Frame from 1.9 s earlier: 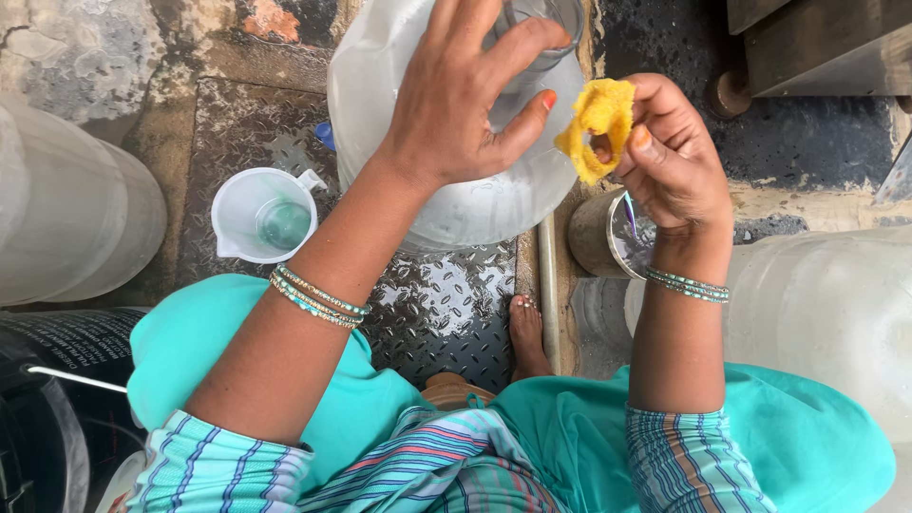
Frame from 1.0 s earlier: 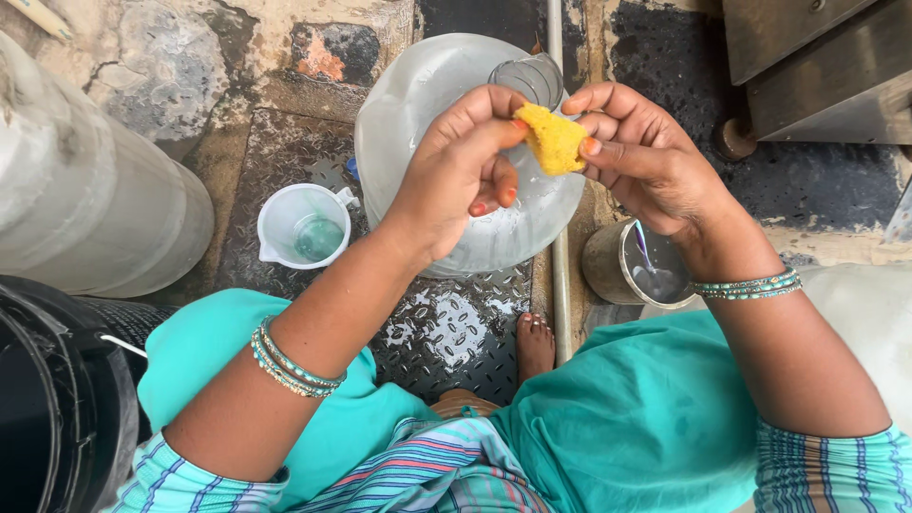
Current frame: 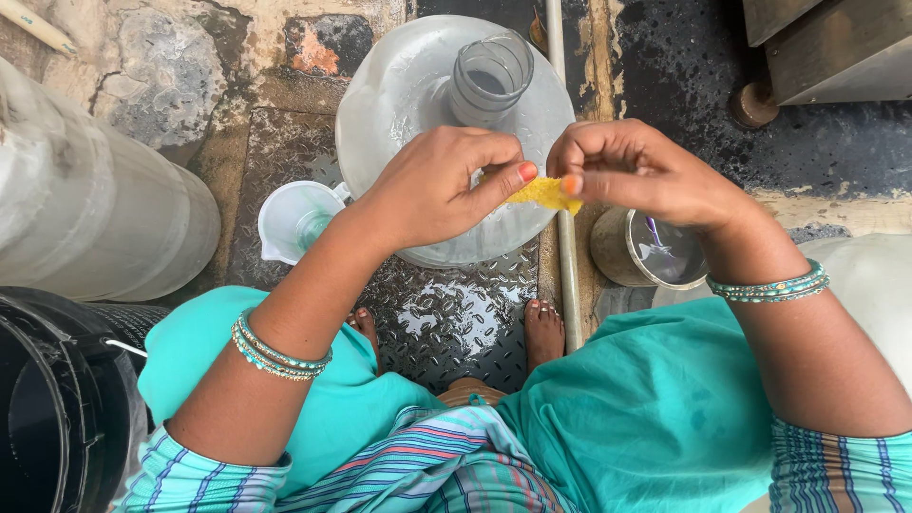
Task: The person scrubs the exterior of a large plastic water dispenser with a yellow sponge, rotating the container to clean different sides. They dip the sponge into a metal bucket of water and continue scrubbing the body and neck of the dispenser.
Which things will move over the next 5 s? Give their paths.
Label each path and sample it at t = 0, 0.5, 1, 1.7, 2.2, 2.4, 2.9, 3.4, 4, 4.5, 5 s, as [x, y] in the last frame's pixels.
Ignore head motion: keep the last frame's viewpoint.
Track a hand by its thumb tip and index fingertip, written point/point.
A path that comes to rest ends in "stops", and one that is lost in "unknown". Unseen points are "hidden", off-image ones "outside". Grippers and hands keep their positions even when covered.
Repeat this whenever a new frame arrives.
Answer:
yellow sponge: [547, 194] [540, 194] [519, 195] [481, 176] [537, 104] [432, 196] [447, 103] [424, 9] [466, 47] [499, 77] [574, 147]
large clear water dispenser jug with blue tap: [455, 138] [455, 138] [455, 138] [455, 140] [445, 119] [447, 113] [431, 121] [431, 146] [433, 146] [432, 132] [421, 145]
left hand: [532, 173]/[504, 175] [516, 201]/[495, 207] [520, 186]/[528, 142] [548, 97]/[542, 32] outside outside outside [365, 12]/[351, 6] [360, 20]/[351, 13] [348, 8]/[337, 1] [340, 29]/[325, 23]
right hand: [567, 190]/[574, 191] [574, 197]/[560, 170] [529, 212]/[520, 189] [496, 219]/[488, 183] [495, 147]/[531, 81] [389, 282]/[396, 199] [409, 192]/[423, 100] [390, 52]/[412, 10] [377, 7]/[378, 21] [506, 147]/[492, 67] [589, 132]/[569, 131]

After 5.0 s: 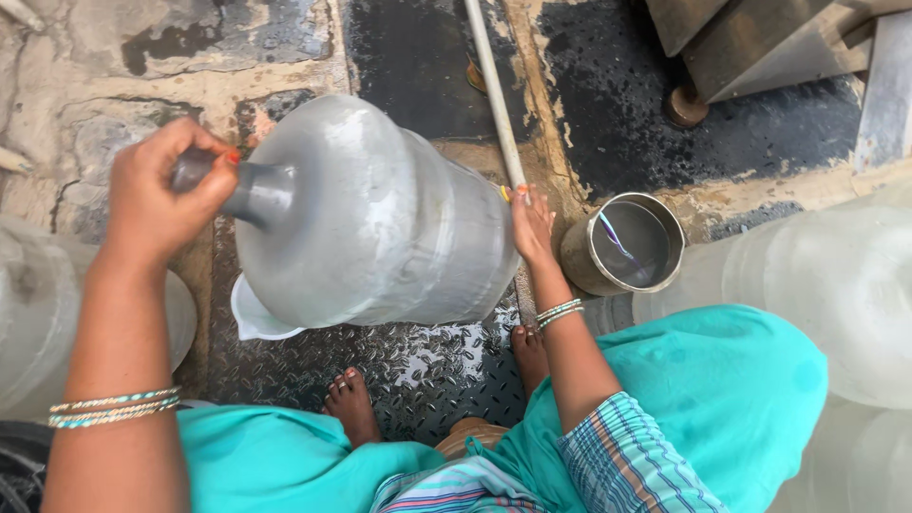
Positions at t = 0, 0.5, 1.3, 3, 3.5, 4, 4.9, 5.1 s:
yellow sponge: [509, 195] [469, 167] [415, 137] [534, 206] [513, 191] [373, 226] [518, 221] [466, 198]
large clear water dispenser jug with blue tap: [363, 221] [380, 206] [385, 206] hidden [374, 189] stops
right hand: [516, 182]/[504, 179] [475, 200]/[471, 163] [453, 196]/[417, 137] [516, 201]/[523, 179] [500, 224]/[508, 187] [382, 311]/[383, 226] [505, 228]/[519, 213] [451, 249]/[473, 203]

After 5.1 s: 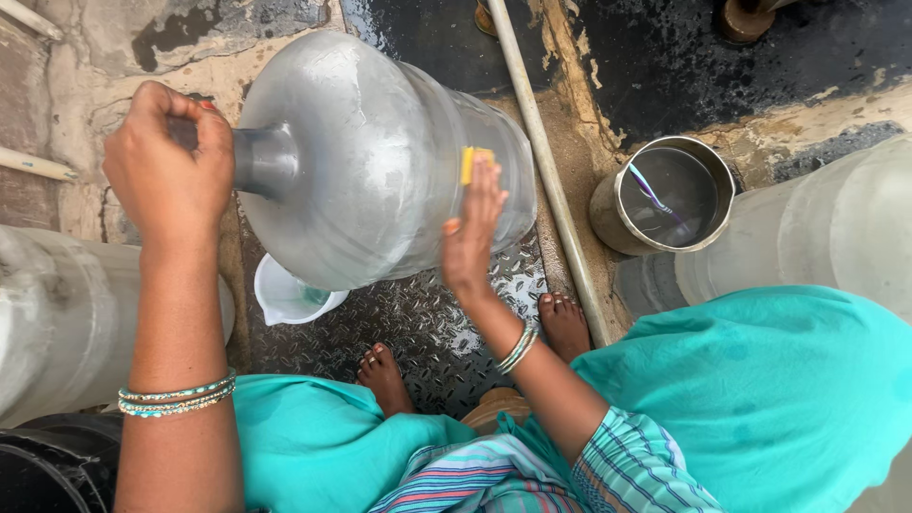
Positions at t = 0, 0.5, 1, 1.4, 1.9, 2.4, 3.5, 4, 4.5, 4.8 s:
yellow sponge: [475, 165] [601, 162] [669, 183] [491, 153] [520, 172] [443, 195] [413, 169] [418, 150] [380, 86] [285, 269]
large clear water dispenser jug with blue tap: [373, 164] [360, 159] [354, 170] [344, 164] [346, 160] [350, 154] [343, 157] [336, 163] [332, 169] [321, 180]
left hand: [198, 122]/[194, 124] [179, 138]/[176, 135] [176, 137]/[175, 136] [175, 124]/[172, 129] [175, 129]/[169, 131] [168, 133]/[169, 129] [212, 126]/[165, 86] [207, 128]/[187, 105] [213, 131]/[196, 124] [216, 124]/[200, 118]
right hand: [461, 222]/[484, 171] [599, 158]/[600, 156] [670, 188]/[672, 182] [495, 160]/[494, 155] [522, 180]/[525, 162] [426, 250]/[452, 192] [427, 239]/[428, 170] [416, 250]/[427, 171] [400, 147]/[385, 88] [287, 354]/[266, 267]

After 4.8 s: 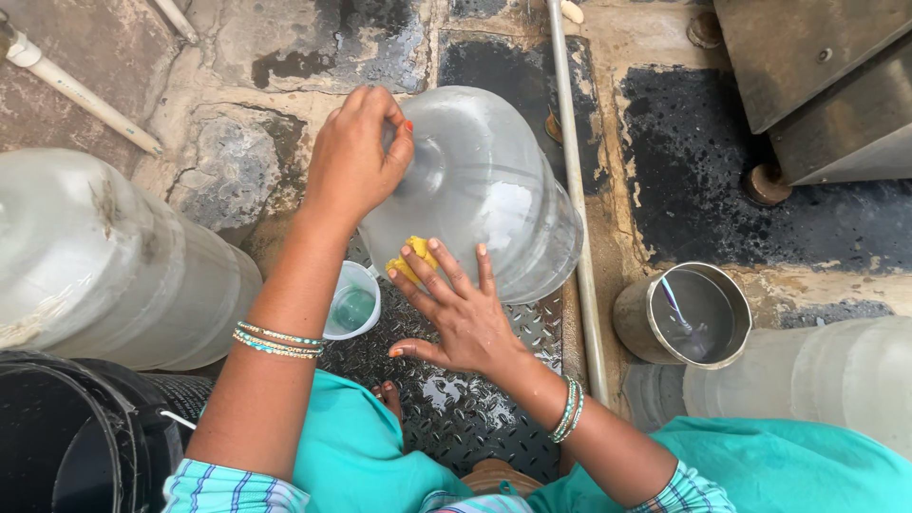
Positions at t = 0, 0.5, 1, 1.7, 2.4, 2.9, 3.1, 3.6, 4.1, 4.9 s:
yellow sponge: [412, 259] [454, 130] [529, 184] [566, 220] [594, 220] [578, 197] [570, 186] [609, 224] [552, 214] [588, 193]
large clear water dispenser jug with blue tap: [467, 192] [443, 202] [444, 201] [477, 188] [474, 181] [477, 194] [479, 190] [474, 193] [481, 188] [488, 188]
left hand: [404, 126]/[393, 118] [411, 132]/[402, 121] [395, 138]/[387, 134] [372, 134]/[362, 139] [354, 129]/[343, 137] [367, 137]/[352, 139] [371, 134]/[353, 138] [359, 136]/[343, 140] [361, 135]/[346, 137] [388, 143]/[350, 127]
right hand: [393, 335]/[396, 254] [436, 186]/[434, 145] [493, 245]/[520, 190] [553, 254]/[576, 218] [588, 236]/[593, 218] [634, 241]/[586, 236] [582, 221]/[579, 188] [622, 219]/[607, 204] [538, 264]/[557, 212] [603, 213]/[587, 194]

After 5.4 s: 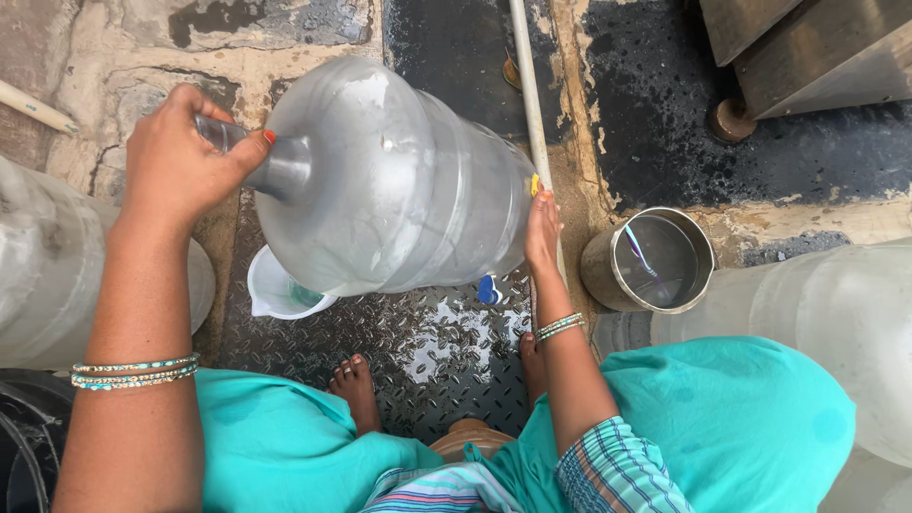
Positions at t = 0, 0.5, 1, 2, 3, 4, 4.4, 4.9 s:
yellow sponge: [536, 185] [475, 169] [453, 192] [459, 152] [511, 185] [431, 302] [532, 180] [461, 197]
large clear water dispenser jug with blue tap: [388, 180] [391, 186] [394, 186] [399, 217] [410, 256] [436, 251] [420, 241] [423, 211]
left hand: [262, 146]/[215, 126] [262, 147]/[214, 125] [285, 126]/[227, 115] [367, 166]/[334, 132] [445, 223]/[412, 177] [417, 209]/[381, 174] [382, 217]/[363, 174] [341, 147]/[308, 142]
right hand: [533, 185]/[537, 167] [470, 226]/[482, 170] [436, 281]/[450, 199] [414, 209]/[437, 139] [470, 237]/[490, 171] [397, 376]/[399, 300] [543, 225]/[533, 171] [475, 272]/[475, 186]

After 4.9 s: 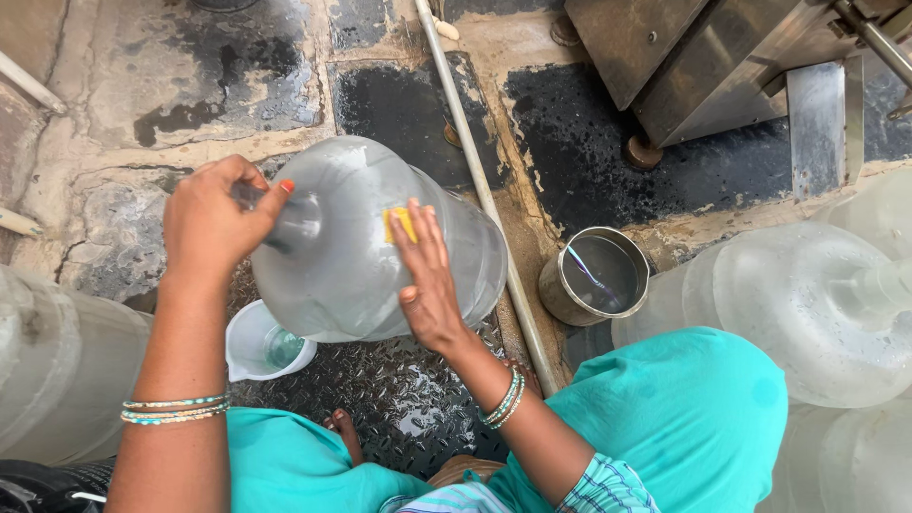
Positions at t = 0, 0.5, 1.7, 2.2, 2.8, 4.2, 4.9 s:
yellow sponge: [402, 225] [500, 221] [423, 234] [433, 233] [446, 231] [603, 224] [506, 224]
large clear water dispenser jug with blue tap: [370, 242] [376, 236] [362, 216] [362, 216] [361, 212] [368, 214] [358, 212]
left hand: [291, 192]/[261, 191] [265, 198]/[249, 195] [228, 185]/[215, 186] [231, 184]/[217, 186] [236, 176]/[220, 175] [253, 172]/[241, 171] [253, 171]/[235, 172]
right hand: [419, 287]/[414, 216] [519, 215]/[498, 213] [416, 285]/[436, 234] [543, 266]/[494, 264] [437, 271]/[453, 235] [607, 215]/[608, 219] [512, 219]/[508, 218]

